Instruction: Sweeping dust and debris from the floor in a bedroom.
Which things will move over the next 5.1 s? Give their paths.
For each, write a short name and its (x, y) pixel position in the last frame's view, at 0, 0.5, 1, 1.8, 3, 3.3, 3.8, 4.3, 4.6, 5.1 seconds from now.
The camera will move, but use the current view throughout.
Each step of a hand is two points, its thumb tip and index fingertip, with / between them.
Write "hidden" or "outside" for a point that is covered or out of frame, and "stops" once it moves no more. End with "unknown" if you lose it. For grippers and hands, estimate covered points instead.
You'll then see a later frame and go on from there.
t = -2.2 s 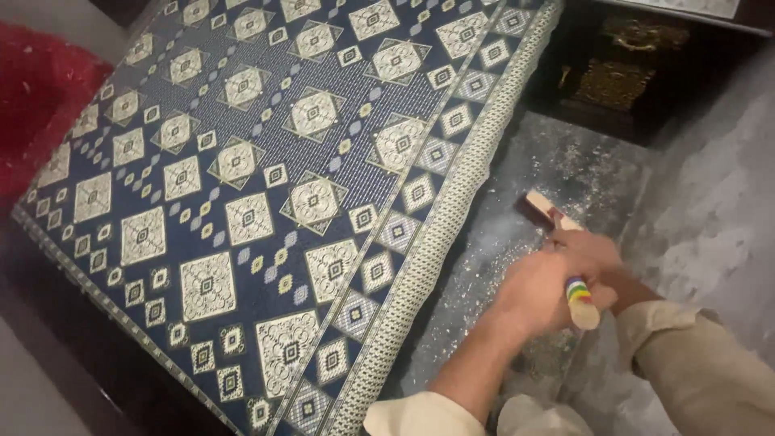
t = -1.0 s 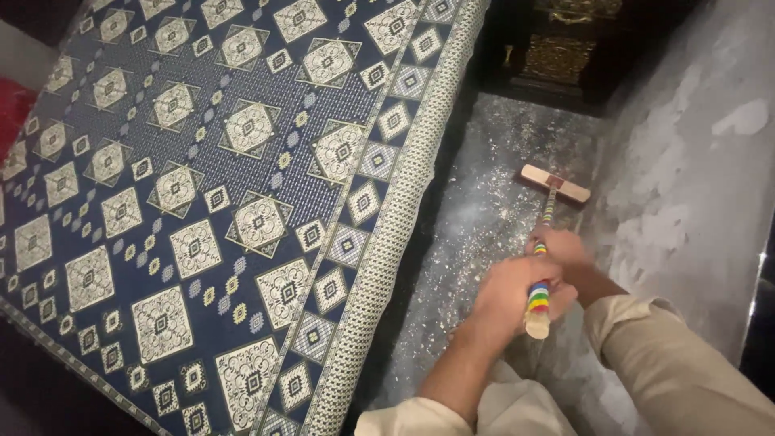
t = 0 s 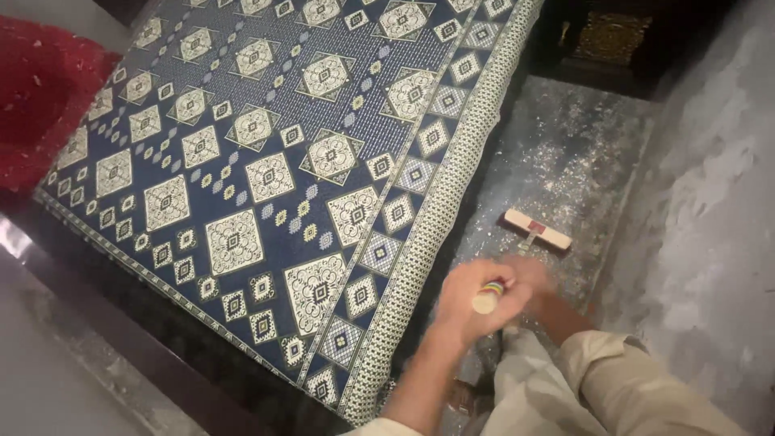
wooden broom with rainbow-striped handle: (517, 258) (501, 209) (492, 162) (451, 218) (410, 321) (434, 273) (427, 256) (405, 304) (381, 351) (359, 423)
left hand: (528, 293)/(510, 288) (517, 227)/(504, 230) (494, 164)/(495, 178) (459, 225)/(449, 232) (399, 387)/(388, 387) (425, 330)/(420, 332) (423, 286)/(413, 294) (393, 349)/(381, 353) (352, 423)/(349, 419) outside
right hand: (507, 275)/(508, 263) (496, 220)/(493, 209) (491, 172)/(488, 166) (451, 240)/(452, 226) (422, 309)/(421, 301) (447, 266)/(442, 254) (433, 250)/(434, 254) (416, 294)/(417, 293) (401, 338)/(400, 328) (378, 389)/(384, 378)

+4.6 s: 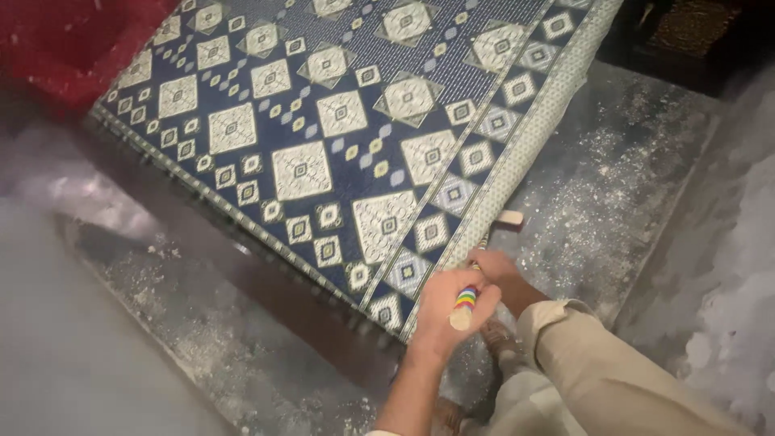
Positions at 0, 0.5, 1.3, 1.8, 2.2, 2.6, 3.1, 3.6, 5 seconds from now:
wooden broom with rainbow-striped handle: (475, 266) (452, 327) (539, 250) (565, 232) (548, 249) (521, 286) (475, 358) (486, 377) (620, 253)
left hand: (495, 292)/(484, 293) (464, 382)/(448, 381) (546, 294)/(549, 293) (582, 243)/(578, 258) (577, 276)/(562, 273) (544, 327)/(528, 322) (477, 429)/(469, 419) outside (646, 289)/(636, 288)
right hand: (471, 274)/(469, 266) (450, 315)/(453, 307) (537, 254)/(531, 240) (555, 236)/(551, 229) (536, 255)/(535, 250) (512, 287)/(512, 277) (484, 343)/(486, 329) (493, 354)/(494, 341) (594, 261)/(598, 254)

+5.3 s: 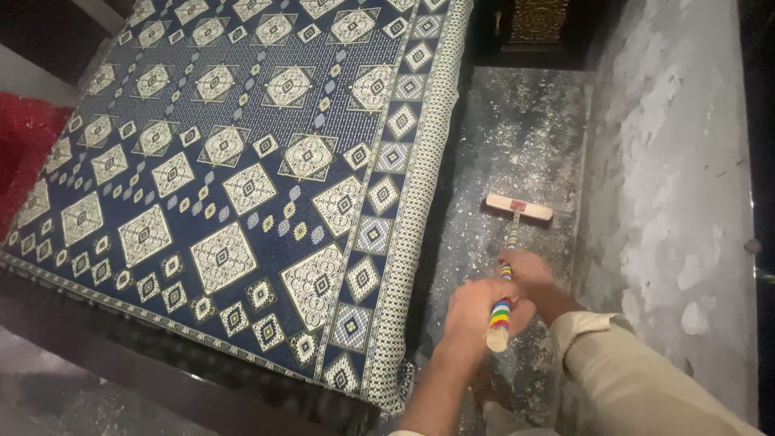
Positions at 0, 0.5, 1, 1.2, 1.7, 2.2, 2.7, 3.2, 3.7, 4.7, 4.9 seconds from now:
wooden broom with rainbow-striped handle: (506, 270) (473, 350) outside outside (513, 384) (570, 311) (561, 311) (526, 388) outside outside (417, 415)
left hand: (518, 316)/(513, 311) (476, 429)/(468, 419) outside outside outside (618, 382)/(601, 377) (599, 374)/(586, 373) outside outside outside outside
right hand: (497, 278)/(501, 270) (468, 343)/(472, 331) (447, 424)/(450, 409) (459, 417)/(459, 406) (516, 344)/(516, 334) (553, 296)/(552, 287) (550, 295)/(549, 296) (510, 372)/(516, 353) outside (446, 391)/(445, 382) (432, 371)/(433, 363)

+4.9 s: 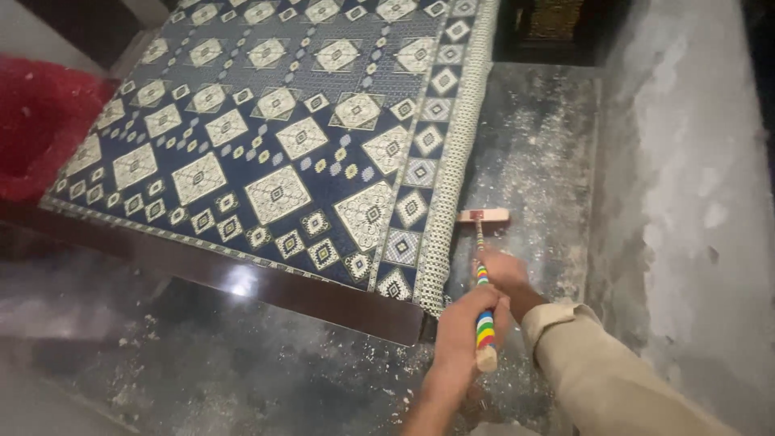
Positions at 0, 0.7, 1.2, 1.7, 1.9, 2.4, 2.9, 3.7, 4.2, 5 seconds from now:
wooden broom with rainbow-striped handle: (482, 276) (452, 290) (439, 339) (435, 410) outside (470, 422) (526, 337) (509, 333) (471, 411) outside
left hand: (501, 309)/(502, 310) (474, 326)/(469, 332) (456, 385)/(443, 390) outside outside outside (555, 421)/(549, 414) (527, 384)/(522, 378) outside outside
right hand: (481, 269)/(480, 266) (448, 274)/(451, 289) (430, 319)/(431, 320) (440, 381)/(437, 370) (452, 387)/(450, 375) (488, 368)/(489, 357) (518, 313)/(522, 308) (505, 316)/(507, 315) (466, 387)/(476, 380) outside/(439, 429)

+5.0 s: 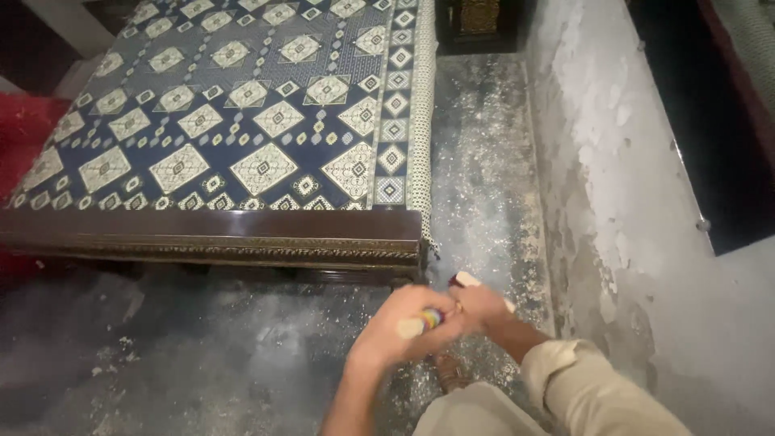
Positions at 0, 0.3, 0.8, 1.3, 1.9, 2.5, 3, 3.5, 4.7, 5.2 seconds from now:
wooden broom with rainbow-striped handle: (448, 309) (481, 264) (504, 226) (510, 241) (478, 283) (424, 351) (435, 322) (462, 279) (384, 309) (307, 337)
left hand: (458, 331)/(444, 327) (498, 282)/(485, 288) (521, 228)/(518, 229) (527, 245)/(518, 249) (471, 304)/(468, 300) (388, 379)/(386, 377) (397, 345)/(393, 341) (438, 275)/(427, 277) (332, 313)/(331, 314) (240, 351)/(242, 351)
right hand: (448, 316)/(455, 302) (476, 271)/(479, 263) (501, 235)/(499, 226) (507, 250)/(504, 243) (481, 297)/(484, 290) (426, 352)/(438, 350) (444, 325)/(455, 321) (468, 288)/(478, 286) (397, 326)/(409, 320) (332, 350)/(346, 347)

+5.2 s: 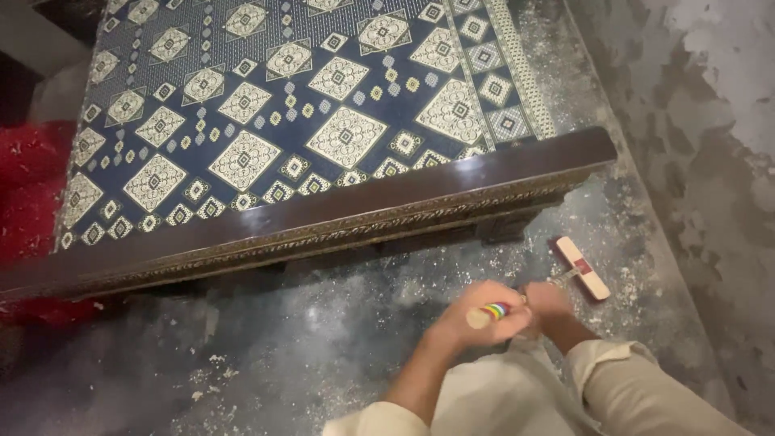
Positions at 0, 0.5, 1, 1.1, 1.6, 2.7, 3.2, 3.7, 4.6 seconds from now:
wooden broom with rainbow-striped handle: (523, 296) (501, 304) (635, 271) (662, 267) (715, 251) (486, 315) (397, 343) (479, 348) (704, 356)
left hand: (528, 322)/(520, 322) (492, 327)/(477, 332) (667, 296)/(651, 295) (696, 292)/(679, 292) (767, 271)/(763, 265) (467, 344)/(461, 340) (350, 373)/(342, 371) (450, 383)/(436, 378) (730, 404)/(719, 396)
right hand: (515, 307)/(525, 301) (495, 309)/(512, 305) (610, 279)/(612, 271) (632, 277)/(637, 270) (672, 265)/(677, 258) (489, 323)/(496, 317) (409, 341)/(425, 333) (487, 343)/(495, 336) (670, 357)/(679, 340)

